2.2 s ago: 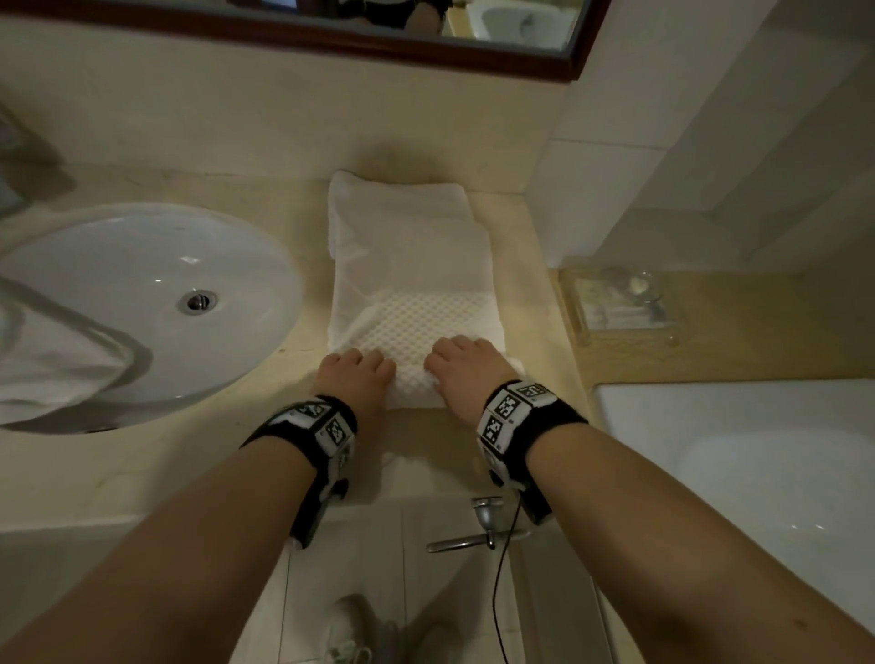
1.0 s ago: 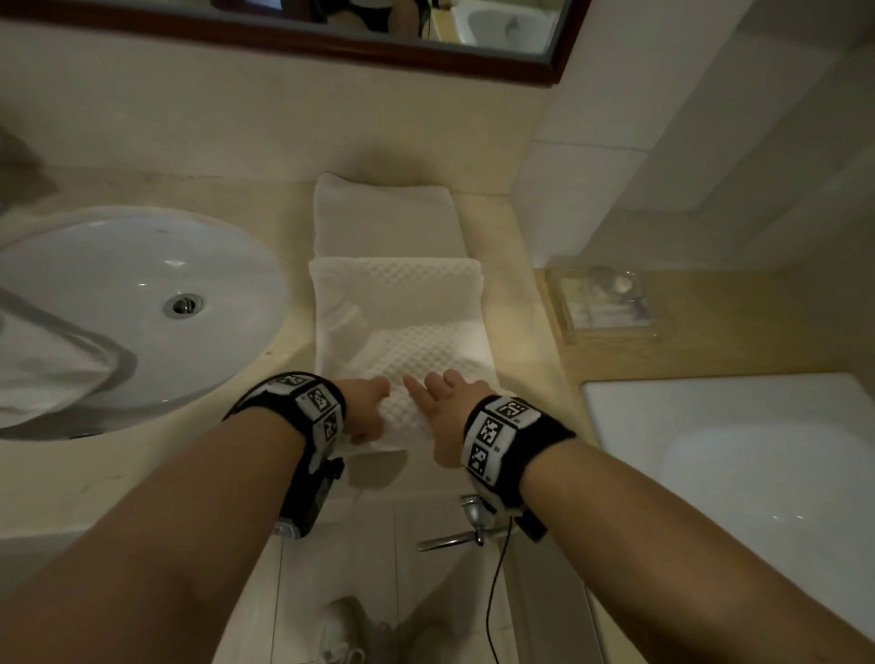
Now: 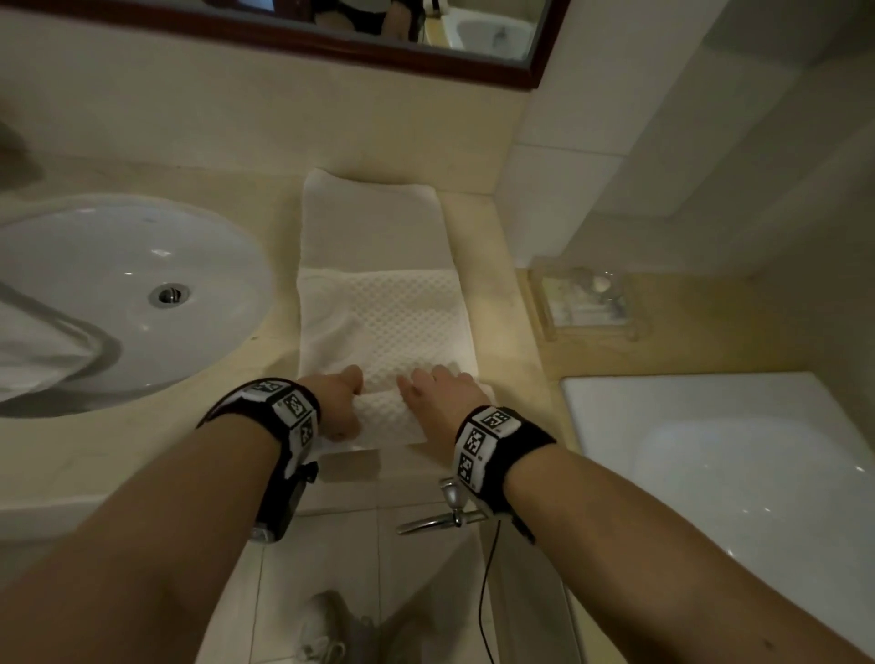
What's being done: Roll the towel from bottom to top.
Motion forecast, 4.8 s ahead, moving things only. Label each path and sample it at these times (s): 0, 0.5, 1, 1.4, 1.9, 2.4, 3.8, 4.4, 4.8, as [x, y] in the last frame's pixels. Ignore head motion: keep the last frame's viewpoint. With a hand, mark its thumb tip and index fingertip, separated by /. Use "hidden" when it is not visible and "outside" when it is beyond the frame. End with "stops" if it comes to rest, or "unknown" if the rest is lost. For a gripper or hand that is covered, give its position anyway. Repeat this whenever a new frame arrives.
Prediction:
white textured towel: [386, 322] [382, 314] [381, 323] [379, 321] [377, 311] [375, 300] [373, 266] [377, 254] [376, 248]
left hand: [351, 430]/[354, 396] [360, 431]/[372, 374] [354, 417]/[363, 379] [359, 399]/[366, 362] [359, 392]/[365, 364] [358, 388]/[375, 331] [358, 329]/[364, 285] [360, 296]/[355, 285] [363, 291]/[361, 257]
right hand: [415, 415]/[402, 376] [423, 385]/[416, 378] [398, 427]/[396, 376] [414, 387]/[406, 378] [410, 394]/[381, 342] [392, 367]/[387, 349] [395, 315]/[368, 270] [386, 294]/[376, 266] [388, 271]/[384, 257]

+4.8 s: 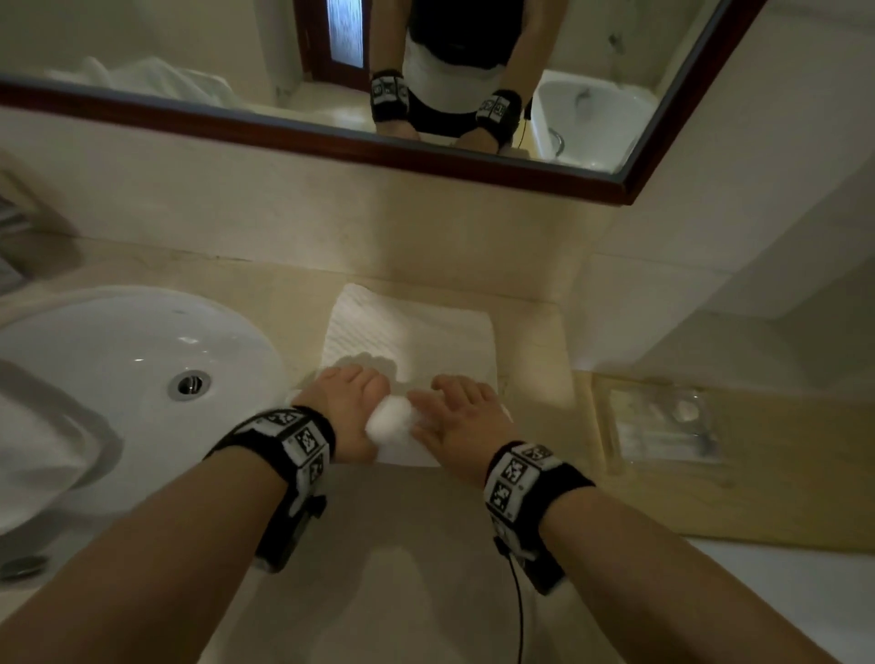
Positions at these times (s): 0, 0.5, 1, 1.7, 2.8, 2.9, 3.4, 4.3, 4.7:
white textured towel: [405, 389] [402, 376] [422, 414] [431, 418] [456, 423] [433, 439] [419, 417] [311, 370] outside
left hand: [381, 444]/[386, 394] [371, 433]/[381, 364] [389, 456]/[408, 387] [364, 473]/[382, 359] [413, 428]/[431, 391] [384, 439]/[404, 414] [374, 436]/[410, 358] [237, 401]/[281, 302] outside
right hand: [414, 427]/[415, 398] [412, 403]/[416, 355] [430, 428]/[428, 387] [436, 445]/[455, 389] [454, 457]/[461, 384] [435, 463]/[436, 394] [421, 420]/[435, 359] [361, 407]/[360, 311] outside

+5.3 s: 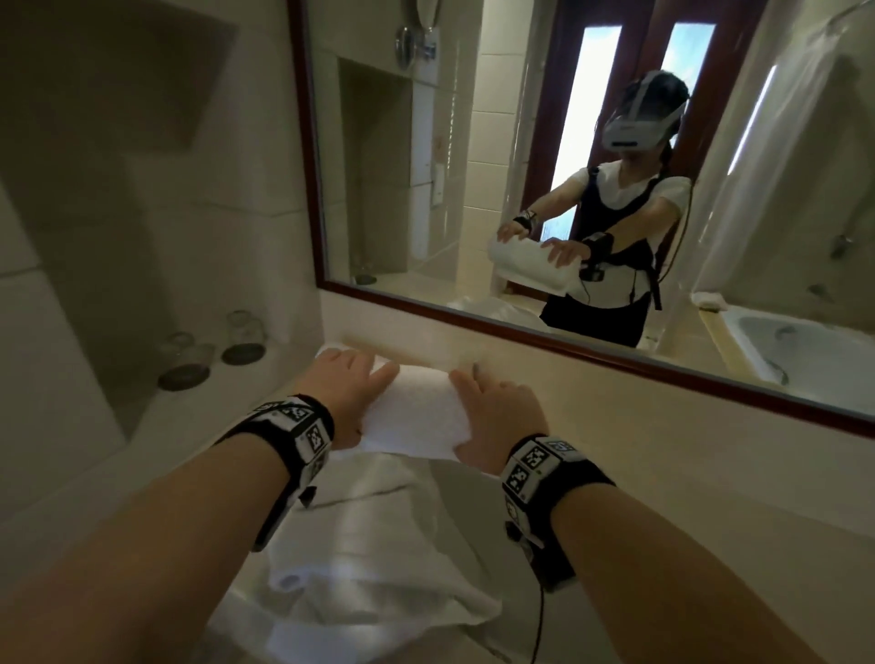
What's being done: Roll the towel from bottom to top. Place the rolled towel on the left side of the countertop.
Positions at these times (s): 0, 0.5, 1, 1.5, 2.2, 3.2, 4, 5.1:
white textured towel: [414, 409] [358, 364] [356, 383] [351, 397] [340, 416] [340, 416] [354, 424] [362, 411]
white textured towel: [372, 555] [372, 555] [372, 555] [372, 555] [372, 555] [346, 563] [320, 517] [346, 551]
left hand: [366, 425]/[398, 358] [304, 397]/[334, 341] [330, 362]/[340, 364] [321, 412]/[328, 393] [324, 432]/[329, 409] [325, 498]/[321, 473] [330, 417]/[332, 383] [334, 502]/[331, 457]
right hand: [457, 437]/[457, 371] [376, 382]/[382, 340] [371, 402]/[376, 379] [359, 421]/[367, 381] [352, 484]/[355, 447] [331, 539]/[356, 496] [365, 428]/[367, 393] [352, 523]/[372, 473]

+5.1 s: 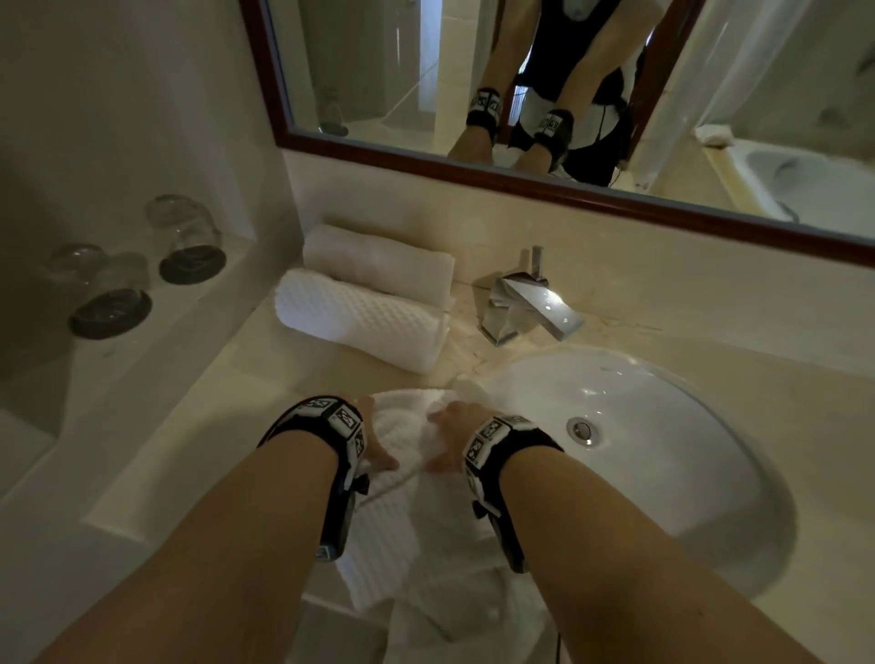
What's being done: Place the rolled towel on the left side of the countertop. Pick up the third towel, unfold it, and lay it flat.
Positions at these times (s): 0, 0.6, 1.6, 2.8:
white textured towel: [421, 513] [467, 528] outside outside
left hand: [394, 460]/[366, 396] [472, 429]/[481, 412] outside outside/[844, 375]
right hand: [424, 483]/[425, 410] [500, 463]/[535, 406] outside outside

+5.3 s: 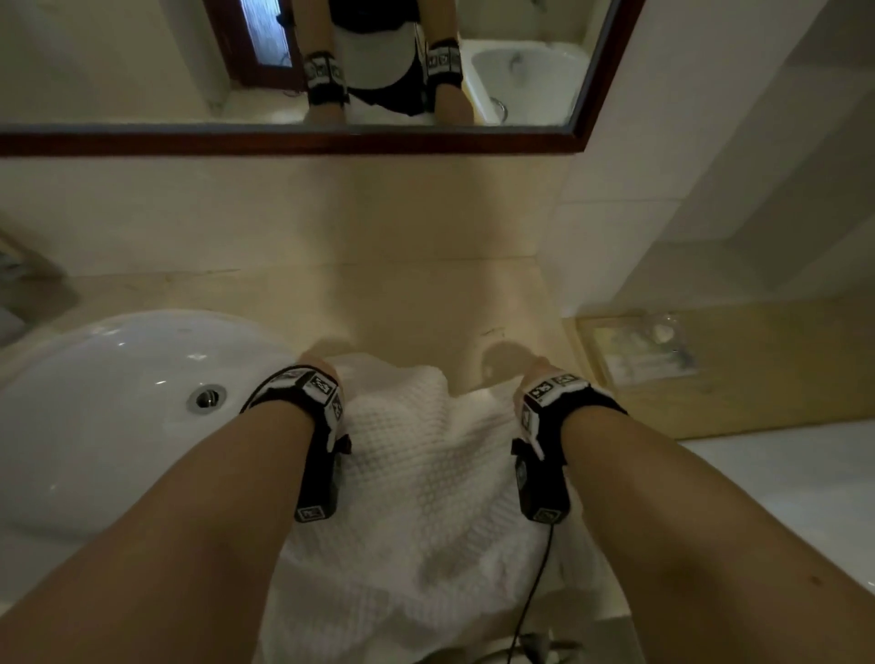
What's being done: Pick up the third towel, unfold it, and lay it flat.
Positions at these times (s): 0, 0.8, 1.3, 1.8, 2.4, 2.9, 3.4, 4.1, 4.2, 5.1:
white textured towel: [424, 507] [399, 420] [398, 444] [419, 442] [421, 438] [413, 492] [424, 484] [425, 437] [420, 424] [410, 396]
left hand: [327, 420]/[317, 383] [342, 345]/[311, 320] [318, 467]/[274, 395] [284, 355]/[278, 350] [301, 447]/[310, 403] [295, 411]/[299, 397] [345, 487]/[325, 442] [345, 380]/[330, 356] [339, 361]/[327, 337] [291, 304]/[273, 291]
right hand: [526, 422]/[533, 356] [500, 367]/[523, 328] [473, 465]/[499, 434] [559, 444]/[570, 421] [392, 483]/[390, 469] [434, 587]/[432, 561] [435, 497]/[422, 462] [482, 370]/[475, 332] [485, 358]/[477, 322] [444, 312]/[456, 287]

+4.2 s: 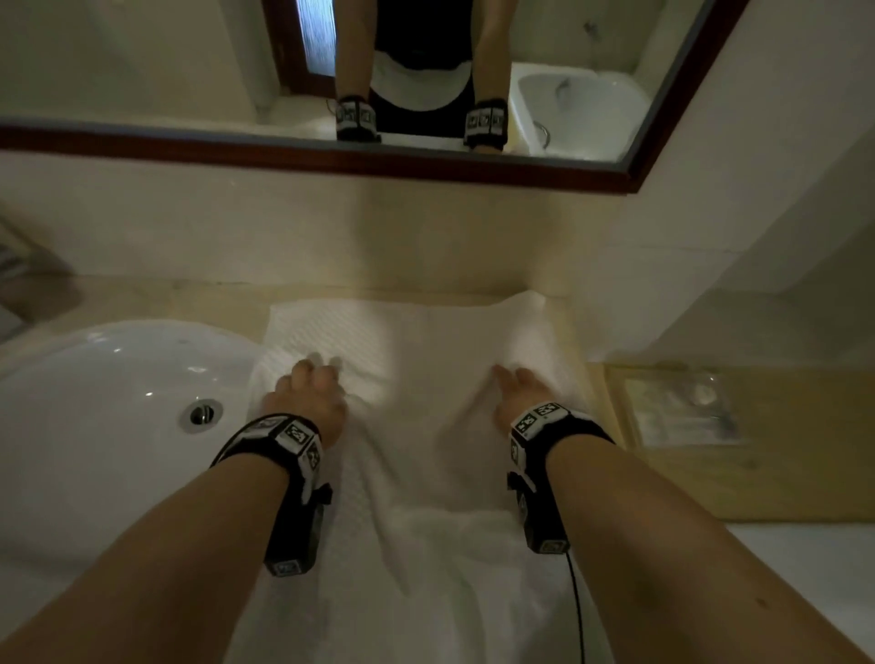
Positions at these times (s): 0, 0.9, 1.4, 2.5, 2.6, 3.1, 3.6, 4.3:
white textured towel: [421, 479] [414, 442] [408, 439] [426, 448] [421, 456] [430, 479] [442, 516] [438, 548]
left hand: [340, 398]/[331, 367] [298, 327]/[281, 310] [286, 320]/[283, 301] [386, 366]/[357, 313] [407, 400]/[376, 348] [388, 438]/[354, 371] [388, 548]/[357, 467] [414, 607]/[382, 501]
right hand: [501, 412]/[497, 368] [461, 352]/[477, 323] [445, 356]/[486, 317] [451, 353]/[476, 315] [427, 400]/[447, 351] [465, 402]/[496, 356] [473, 501]/[493, 436] [493, 614]/[526, 519]

